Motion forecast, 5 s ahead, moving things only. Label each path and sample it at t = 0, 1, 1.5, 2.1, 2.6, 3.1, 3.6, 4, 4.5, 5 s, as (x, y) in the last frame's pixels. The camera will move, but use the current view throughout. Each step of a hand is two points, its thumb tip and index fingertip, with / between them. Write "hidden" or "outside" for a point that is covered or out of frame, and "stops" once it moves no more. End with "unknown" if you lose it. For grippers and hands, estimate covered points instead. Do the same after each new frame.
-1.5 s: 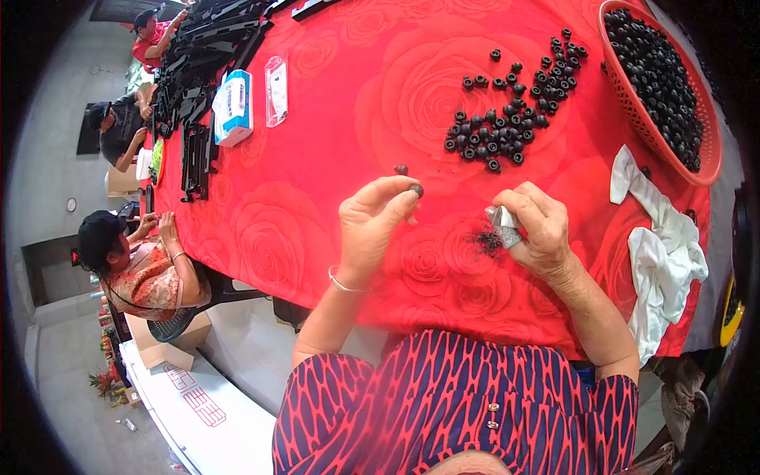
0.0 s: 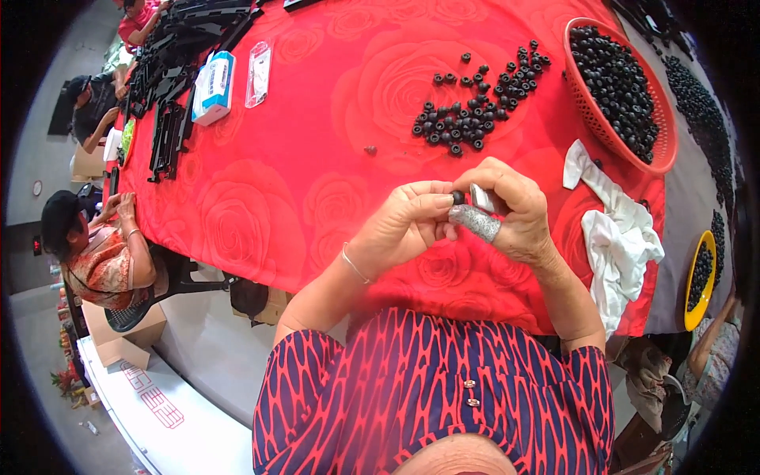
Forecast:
small metal trimming blade: (481, 197) (471, 209) (473, 175) (469, 177) (467, 178) (467, 175) (465, 178) (466, 182) (471, 176) (467, 188)
round black plastic cap: (457, 197) (459, 181) (456, 173) (458, 174) (458, 174) (458, 173) (457, 175) (459, 180) (458, 176) (462, 187)
right hand: (455, 211)/(462, 184) (470, 208)/(473, 183) (478, 200)/(475, 159) (477, 204)/(473, 163) (478, 202)/(471, 162) (478, 191)/(470, 160) (477, 194)/(467, 163) (481, 198)/(469, 167) (478, 194)/(475, 163) (478, 206)/(469, 176)

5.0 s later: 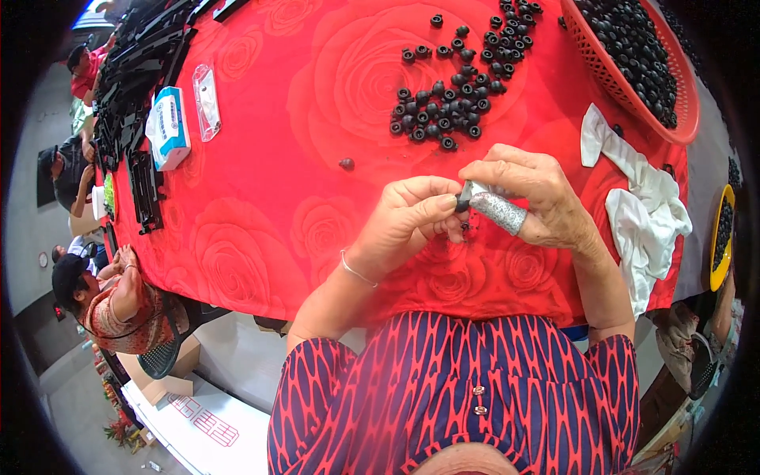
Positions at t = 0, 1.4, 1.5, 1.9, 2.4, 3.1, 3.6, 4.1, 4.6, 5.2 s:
small metal trimming blade: (467, 191) (453, 192) (454, 191) (473, 168) (498, 177) (496, 200) (523, 160) (497, 159) (487, 161) (482, 161)
round black plastic cap: (461, 202) (340, 185) (339, 186) (338, 188) stops
round black plastic cap: (397, 128) (397, 128) (397, 128) (410, 121) (467, 166) (466, 181) (460, 182) (456, 179) stops
left hand: (444, 196)/(461, 186) (354, 169)/(343, 156) (371, 145)/(364, 130) (394, 124)/(400, 113) (450, 167)/(464, 144) (447, 187)/(463, 164) (443, 186)/(458, 165) (437, 184)/(454, 165) (445, 185)/(452, 161) (451, 185)/(449, 158)
right hand: (484, 210)/(468, 178) (459, 195)/(462, 180) (462, 196)/(463, 179) (463, 184)/(468, 160) (474, 191)/(480, 154) (480, 203)/(479, 165) (507, 187)/(501, 130) (495, 185)/(485, 137) (494, 185)/(487, 142) (489, 189)/(484, 144)

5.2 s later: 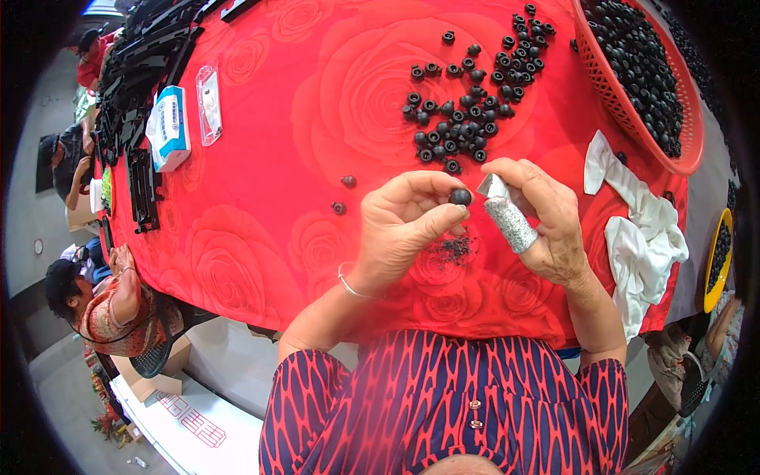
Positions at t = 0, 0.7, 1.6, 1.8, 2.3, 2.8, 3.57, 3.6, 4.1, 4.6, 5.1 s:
small metal trimming blade: (488, 185) (484, 184) (478, 186) (477, 187) (476, 189) (475, 191) (474, 191) (474, 192) (476, 196) (476, 197) (505, 203)
left hand: (455, 208)/(454, 180) (452, 205)/(461, 183) (445, 196)/(463, 184) (446, 197)/(464, 182) (447, 196)/(466, 186) (447, 197)/(465, 187) (446, 200)/(467, 189) (446, 200)/(467, 190) (449, 203)/(470, 196) (438, 192)/(457, 185) (445, 197)/(462, 186)
right hand: (493, 213)/(491, 169) (494, 211)/(488, 171) (494, 214)/(487, 174) (493, 213)/(486, 173) (491, 215)/(484, 175) (493, 215)/(482, 175) (492, 211)/(483, 177) (492, 212)/(483, 177) (494, 217)/(480, 182) (488, 218)/(475, 181) (488, 216)/(486, 172)

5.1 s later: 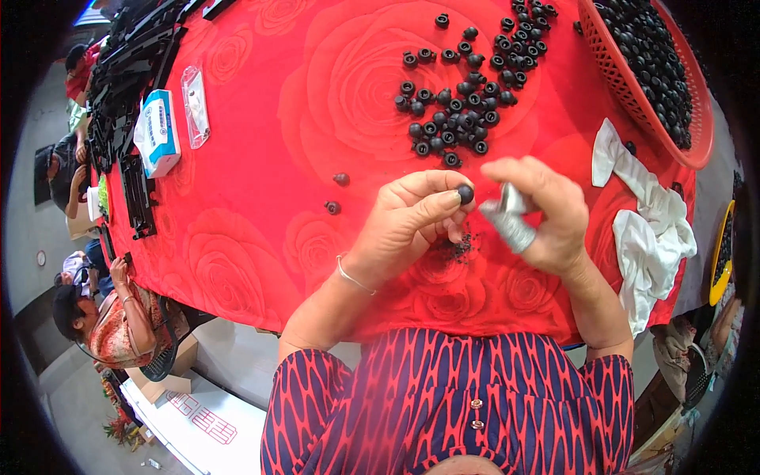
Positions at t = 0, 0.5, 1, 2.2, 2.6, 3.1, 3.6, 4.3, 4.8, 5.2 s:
small metal trimming blade: (509, 198) (483, 230) (492, 225) (480, 190) (479, 197) (480, 198) (480, 210) (484, 204) (484, 192) (505, 210)
round black plastic cap: (464, 194) (468, 202) (465, 196) (469, 204) (471, 211) (470, 210) (470, 207) hidden hidden (343, 194)
round black plastic cap: (422, 148) (422, 148) (422, 148) (422, 148) (422, 148) (422, 148) (422, 148) (422, 148) (427, 134) (456, 195)
left hand: (445, 193)/(463, 180) (455, 199)/(467, 184) (450, 195)/(464, 178) (451, 200)/(471, 190) (452, 205)/(472, 197) (454, 202)/(472, 197) (459, 196)/(480, 197) (361, 188)/(355, 176) (417, 144)/(415, 128) (439, 198)/(447, 174)
right hand: (492, 212)/(489, 166) (479, 228)/(479, 189) (479, 227)/(486, 189) (488, 214)/(479, 173) (492, 218)/(480, 184) (494, 215)/(481, 177) (469, 227)/(474, 184) (485, 199)/(489, 185) (485, 183)/(488, 172) (485, 214)/(487, 183)

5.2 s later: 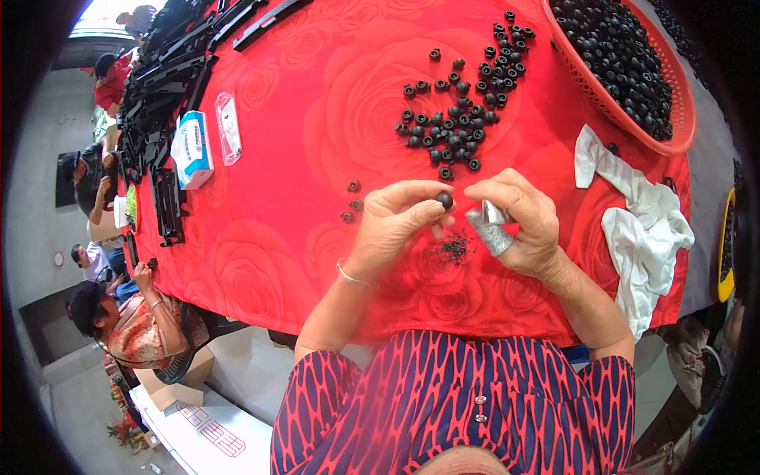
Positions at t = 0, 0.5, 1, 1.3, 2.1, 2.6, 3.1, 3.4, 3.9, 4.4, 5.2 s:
small metal trimming blade: (490, 213) (474, 233) (478, 247) (485, 200) (466, 204) (466, 206) (455, 221) (471, 219) (468, 239) (483, 189) (480, 214)
round black plastic cap: (444, 199) (454, 219) (453, 217) (445, 210) (448, 211) (449, 213) (443, 204) (452, 211) (443, 204) (411, 195) (365, 184)
round black plastic cap: (446, 173) (446, 173) (446, 173) (446, 173) (446, 173) (446, 173) (446, 173) (446, 173) (446, 173) (446, 173) (462, 194)
left hand: (435, 206)/(442, 186) (446, 221)/(456, 206) (447, 221)/(459, 210) (439, 218)/(450, 206) (444, 218)/(452, 202) (441, 216)/(453, 203) (433, 208)/(448, 198) (441, 213)/(453, 202) (436, 209)/(447, 199) (417, 183)/(409, 170) (447, 186)/(466, 187)
right hand: (476, 219)/(471, 189) (467, 235)/(456, 204) (464, 241)/(465, 210) (481, 221)/(472, 176) (474, 225)/(467, 188) (475, 227)/(468, 190) (466, 234)/(457, 201) (468, 234)/(462, 194) (470, 239)/(465, 214) (484, 197)/(483, 172) (471, 218)/(477, 191)

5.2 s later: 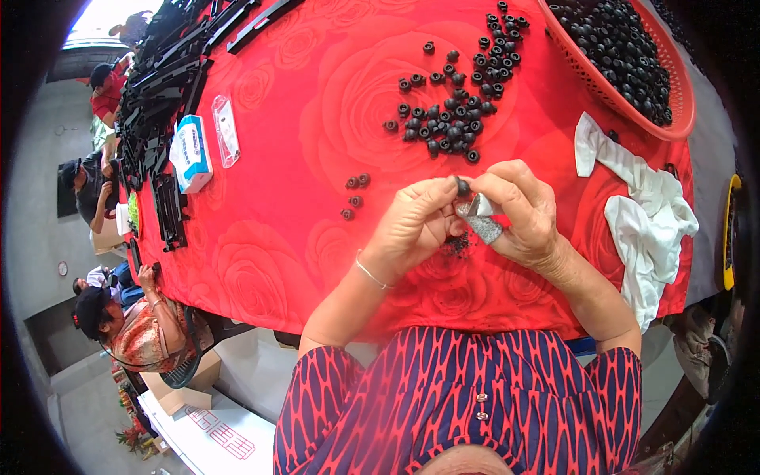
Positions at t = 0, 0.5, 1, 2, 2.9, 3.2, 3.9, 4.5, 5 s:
small metal trimming blade: (481, 205) (481, 222) (475, 232) (466, 195) (464, 196) (465, 196) (469, 221) (480, 193) (465, 194)
round black plastic cap: (462, 186) (464, 224) (457, 214) (454, 207) (454, 206) (454, 205) (461, 209) (454, 202) (455, 203)
left hand: (447, 179)/(466, 179) (453, 225)/(463, 222) (443, 213)/(457, 210) (437, 209)/(454, 196) (438, 208)/(455, 199) (441, 207)/(456, 199) (446, 207)/(465, 201) (439, 205)/(455, 196) (439, 206)/(456, 195)
right hand: (472, 211)/(477, 182) (467, 234)/(465, 210) (462, 239)/(461, 204) (477, 219)/(466, 181) (476, 218)/(466, 182) (477, 216)/(466, 182) (467, 229)/(460, 191) (479, 216)/(473, 176) (477, 213)/(468, 180)

